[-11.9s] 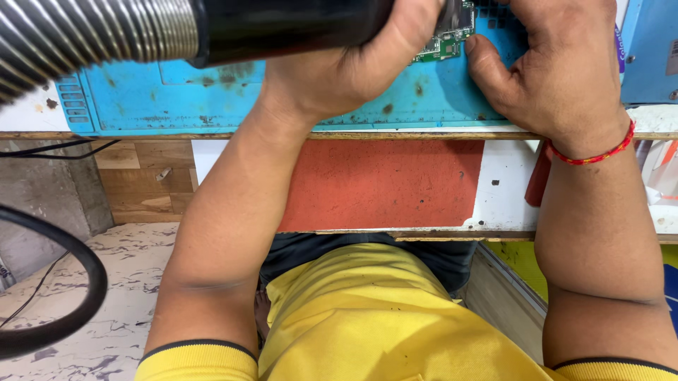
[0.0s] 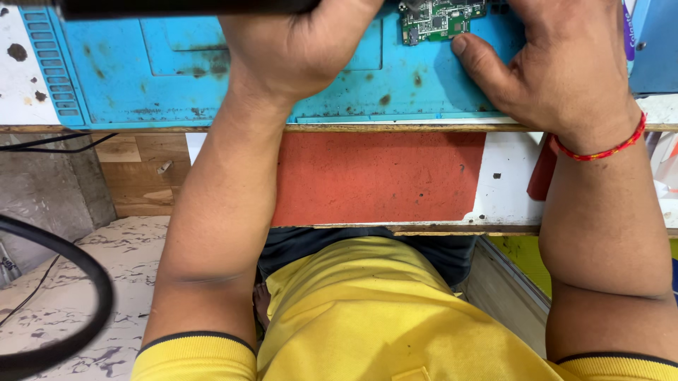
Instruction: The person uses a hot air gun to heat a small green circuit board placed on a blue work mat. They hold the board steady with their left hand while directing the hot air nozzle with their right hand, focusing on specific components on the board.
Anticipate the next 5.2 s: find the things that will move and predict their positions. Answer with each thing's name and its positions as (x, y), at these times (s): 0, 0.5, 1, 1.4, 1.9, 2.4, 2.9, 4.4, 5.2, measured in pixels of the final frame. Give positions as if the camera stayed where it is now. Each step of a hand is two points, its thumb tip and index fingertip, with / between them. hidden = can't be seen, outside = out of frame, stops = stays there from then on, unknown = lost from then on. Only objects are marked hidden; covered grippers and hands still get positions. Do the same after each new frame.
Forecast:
black hot air gun with hose: hidden hidden hidden (248, 138) (250, 90) (211, 170) (190, 176) (254, 153) (275, 161)

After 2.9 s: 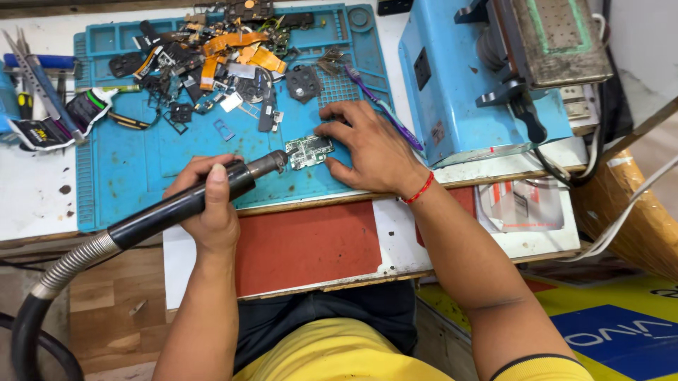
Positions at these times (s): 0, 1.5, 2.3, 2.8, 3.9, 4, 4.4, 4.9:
black hot air gun with hose: (175, 210) (212, 199) (224, 205) (219, 208) (208, 205) (200, 201) (212, 205) (220, 200)
left hand: (223, 172)/(231, 165) (254, 165)/(256, 159) (258, 165)/(258, 159) (264, 167)/(261, 160) (252, 166)/(254, 161) (247, 164)/(249, 158) (262, 167)/(260, 157) (272, 174)/(271, 164)
right hand: (332, 162)/(320, 133) (343, 163)/(330, 135) (341, 162)/(331, 130) (342, 161)/(332, 130) (341, 158)/(334, 130) (341, 159)/(334, 130) (343, 161)/(333, 133) (343, 159)/(332, 137)

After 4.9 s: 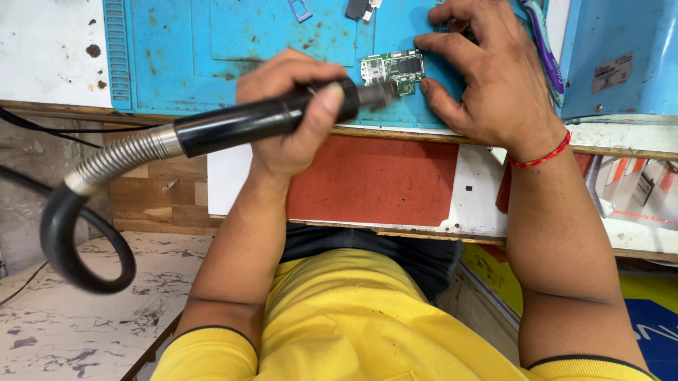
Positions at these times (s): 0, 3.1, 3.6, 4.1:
black hot air gun with hose: (254, 121) hidden hidden outside
right hand: (430, 85)/(427, 46) (448, 85)/(457, 65) unknown

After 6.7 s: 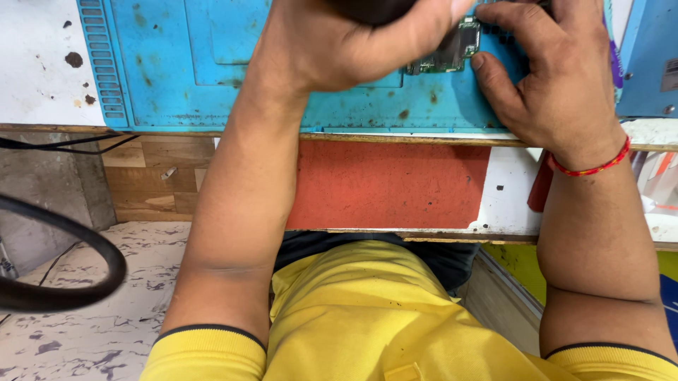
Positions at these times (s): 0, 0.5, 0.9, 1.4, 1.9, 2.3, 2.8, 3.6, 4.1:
right hand: (498, 69)/(499, 33) (492, 71)/(497, 35) (491, 69)/(496, 32) stops

